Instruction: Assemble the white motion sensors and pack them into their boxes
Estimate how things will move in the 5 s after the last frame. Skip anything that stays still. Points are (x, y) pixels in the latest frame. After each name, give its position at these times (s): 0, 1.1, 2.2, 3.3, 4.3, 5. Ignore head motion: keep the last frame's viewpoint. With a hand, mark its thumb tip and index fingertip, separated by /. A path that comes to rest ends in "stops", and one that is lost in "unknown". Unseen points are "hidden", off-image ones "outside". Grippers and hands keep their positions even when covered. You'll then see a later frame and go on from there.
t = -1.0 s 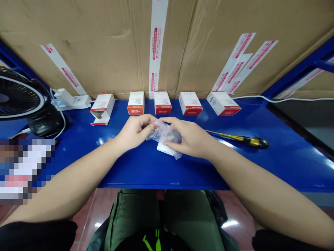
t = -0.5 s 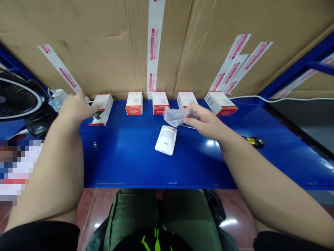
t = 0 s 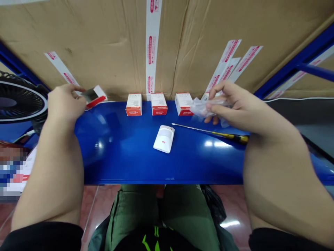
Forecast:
clear plastic bag: (205, 108) (169, 121) (170, 119) hidden hidden hidden
red and white detector box: (93, 97) (152, 99) (152, 103) (158, 100) (157, 103) (157, 102)
left hand: (85, 98)/(86, 93) (159, 123)/(164, 114) (159, 128)/(165, 117) (162, 129)/(159, 129) (159, 123)/(157, 122) (152, 122)/(157, 123)
right hand: (203, 109)/(207, 102) (167, 119)/(168, 119) (172, 120)/(174, 114) (166, 123)/(171, 108) (163, 132)/(168, 112) (160, 132)/(167, 112)

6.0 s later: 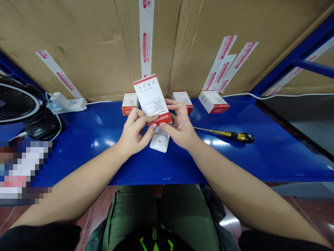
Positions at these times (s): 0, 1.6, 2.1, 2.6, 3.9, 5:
red and white detector box: (152, 100) (95, 104) (101, 105) stops
white motion sensor body with circuit board: (160, 140) (160, 140) (160, 140) (159, 138) (150, 134) (144, 129)
yellow and black screwdriver: (226, 135) (226, 135) (226, 135) (226, 135) (226, 135) (199, 128)
left hand: (155, 125)/(159, 119) (94, 109)/(92, 103) (106, 114)/(99, 106) (103, 106)/(90, 93) (152, 145)/(157, 127) (150, 134)/(156, 127)
right hand: (157, 126)/(166, 110) (160, 131)/(158, 126) (169, 126)/(168, 123) (159, 151)/(151, 133) (185, 129)/(182, 124) (195, 132)/(197, 135)

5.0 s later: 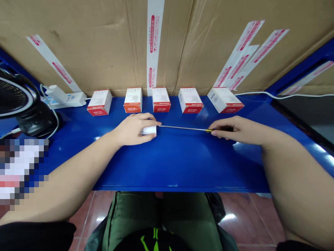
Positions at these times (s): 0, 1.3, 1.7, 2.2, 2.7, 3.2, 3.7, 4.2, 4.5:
left hand: (155, 135)/(161, 126) (157, 136)/(162, 131) (157, 137)/(162, 127) (157, 137)/(161, 129) (158, 136)/(161, 128) (157, 137)/(161, 129) (157, 136)/(161, 129) (157, 137)/(160, 130) (153, 135)/(154, 129)
right hand: (206, 134)/(206, 137) (206, 136)/(205, 137) (208, 136)/(207, 137) (205, 136)/(213, 137) (207, 135)/(215, 134) (202, 134)/(208, 135) (202, 134)/(214, 136) (202, 133)/(211, 136) (202, 132)/(215, 135)

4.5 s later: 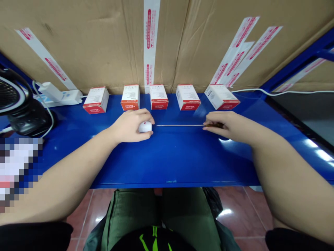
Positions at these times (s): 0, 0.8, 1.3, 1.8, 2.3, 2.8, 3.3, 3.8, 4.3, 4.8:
white motion sensor body with circuit board: (145, 127) (145, 126) (144, 126) (144, 126) (143, 125) (155, 132) (159, 132) (159, 133) (156, 124) (157, 121)
white sensor front cover: hidden hidden hidden hidden hidden (149, 121) (133, 122) (123, 124) stops
yellow and black screwdriver: (210, 125) (219, 122) (205, 130) (225, 120) stops
green and blue battery: hidden hidden hidden hidden hidden (169, 131) (169, 131) (169, 131) (169, 123) (173, 119)
left hand: (151, 132)/(152, 126) (155, 128)/(153, 131) (157, 127)/(154, 130) (158, 128)/(154, 132) (147, 134)/(151, 118) (156, 131)/(156, 115) (135, 129)/(139, 116) (155, 143)/(161, 127) (154, 134)/(155, 118) (156, 130)/(158, 114)
right hand: (199, 128)/(212, 131) (207, 127)/(216, 128) (200, 126)/(199, 125) (160, 129)/(158, 133) (169, 126)/(167, 125) (162, 139)/(159, 120) (170, 139)/(164, 128) (171, 140)/(166, 129) (169, 128)/(167, 124) (168, 123)/(171, 113)

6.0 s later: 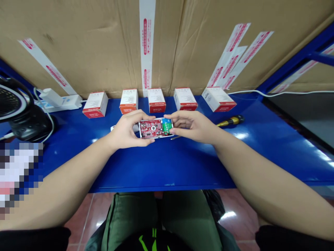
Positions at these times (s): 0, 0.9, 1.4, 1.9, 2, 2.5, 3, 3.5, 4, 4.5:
white motion sensor body with circuit board: (156, 128) (161, 142) (164, 141) stops
yellow and black screwdriver: (222, 124) (226, 132) (220, 117) (207, 80) (191, 72) (181, 73) (166, 79) (172, 74) (166, 78) (160, 80)
green and blue battery: (167, 126) (172, 141) stops
left hand: (154, 141)/(154, 122) (157, 154)/(157, 140) (160, 157)/(165, 135) (158, 152)/(163, 140) (158, 153)/(161, 141) stops
right hand: (169, 134)/(162, 121) (236, 129)/(239, 125) unknown

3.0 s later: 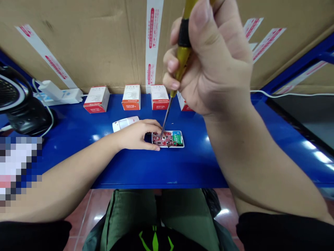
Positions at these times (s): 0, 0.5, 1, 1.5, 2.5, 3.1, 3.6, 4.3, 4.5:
yellow and black screwdriver: (180, 70) (187, 64) (182, 67) (173, 71) (177, 64) (185, 61) (218, 51) (203, 117) (207, 119)
left hand: (161, 152)/(162, 139) (161, 152)/(162, 140) (161, 152)/(161, 140) (161, 152)/(162, 140) (160, 152)/(161, 140) (160, 152)/(162, 139) (160, 134)/(160, 136) (158, 131)/(157, 133) (157, 129)/(160, 131)
right hand: outside/(199, 22) outside/(166, 39) (170, 17)/(147, 35) (172, 26)/(147, 52) outside/(160, 55) unknown

